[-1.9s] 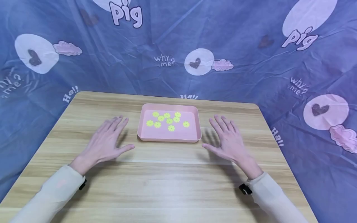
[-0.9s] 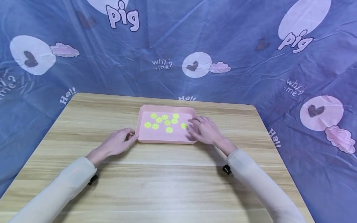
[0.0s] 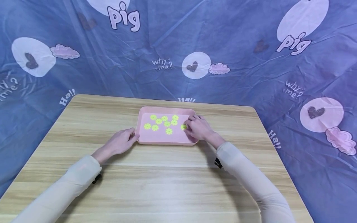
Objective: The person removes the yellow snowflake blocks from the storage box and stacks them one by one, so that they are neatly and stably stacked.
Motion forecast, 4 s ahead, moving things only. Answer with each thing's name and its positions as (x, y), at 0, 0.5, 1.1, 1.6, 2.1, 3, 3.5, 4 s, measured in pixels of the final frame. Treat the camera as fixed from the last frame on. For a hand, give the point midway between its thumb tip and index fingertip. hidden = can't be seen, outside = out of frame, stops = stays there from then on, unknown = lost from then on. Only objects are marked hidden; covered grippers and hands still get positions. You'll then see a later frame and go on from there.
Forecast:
yellow snowflake block: (184, 127) (184, 126) (182, 127) (180, 126) (178, 127) (182, 135) (181, 146) (175, 157)
right hand: (187, 128) (187, 128) (186, 129) (184, 127) (183, 126) (188, 135) (187, 146) (182, 158)

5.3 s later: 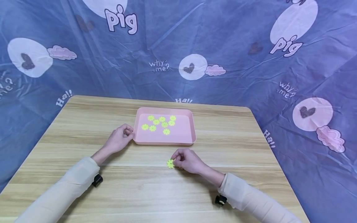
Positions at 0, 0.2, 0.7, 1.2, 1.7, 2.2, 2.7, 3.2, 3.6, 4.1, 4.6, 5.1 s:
yellow snowflake block: (166, 132) (166, 132) (166, 132) (166, 132) (166, 132) (166, 132) (166, 132) (167, 132) (167, 133) (171, 132) (174, 130) (176, 132)
right hand: (176, 164) (177, 162) (179, 142) (176, 133) (171, 132) (169, 132) (169, 133) (170, 134) (171, 133) (175, 132) (178, 129) (182, 133)

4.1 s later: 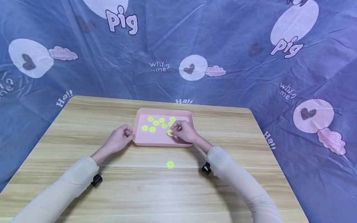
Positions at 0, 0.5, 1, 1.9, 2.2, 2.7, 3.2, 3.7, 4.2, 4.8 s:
yellow snowflake block: (170, 133) (173, 130) (175, 133) (173, 152) (171, 158) (169, 161) (168, 162) stops
right hand: (174, 133) (178, 130) (181, 133) (179, 153) (177, 159) (175, 163) (174, 163) (173, 164) (173, 164) (173, 157)

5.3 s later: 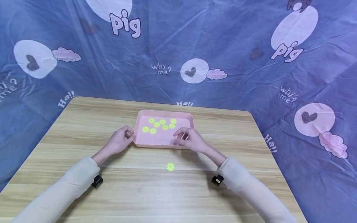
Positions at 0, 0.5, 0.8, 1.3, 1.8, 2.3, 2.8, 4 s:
yellow snowflake block: (172, 126) (172, 126) (172, 126) (171, 126) (171, 127) (171, 128) (172, 130) (177, 134)
right hand: (178, 140) (178, 130) (176, 128) (174, 127) (174, 128) (174, 129) (176, 131) (182, 133)

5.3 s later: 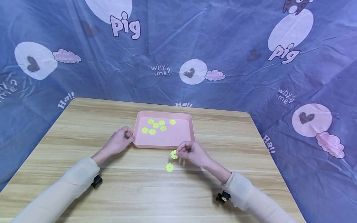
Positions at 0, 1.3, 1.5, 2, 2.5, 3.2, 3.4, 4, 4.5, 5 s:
yellow snowflake block: (174, 154) (170, 165) stops
right hand: (180, 155) (175, 166) (175, 167) (173, 167) (174, 167) (176, 147) (177, 140) (177, 127) (175, 122) (174, 121)

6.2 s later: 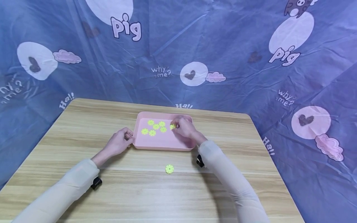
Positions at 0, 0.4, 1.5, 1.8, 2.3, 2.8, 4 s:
yellow snowflake block: (172, 126) (173, 127) (175, 132) (176, 134) (177, 141) (174, 150) (170, 165)
right hand: (174, 128) (175, 129) (179, 132) (181, 135) (182, 142) (179, 151) (175, 167)

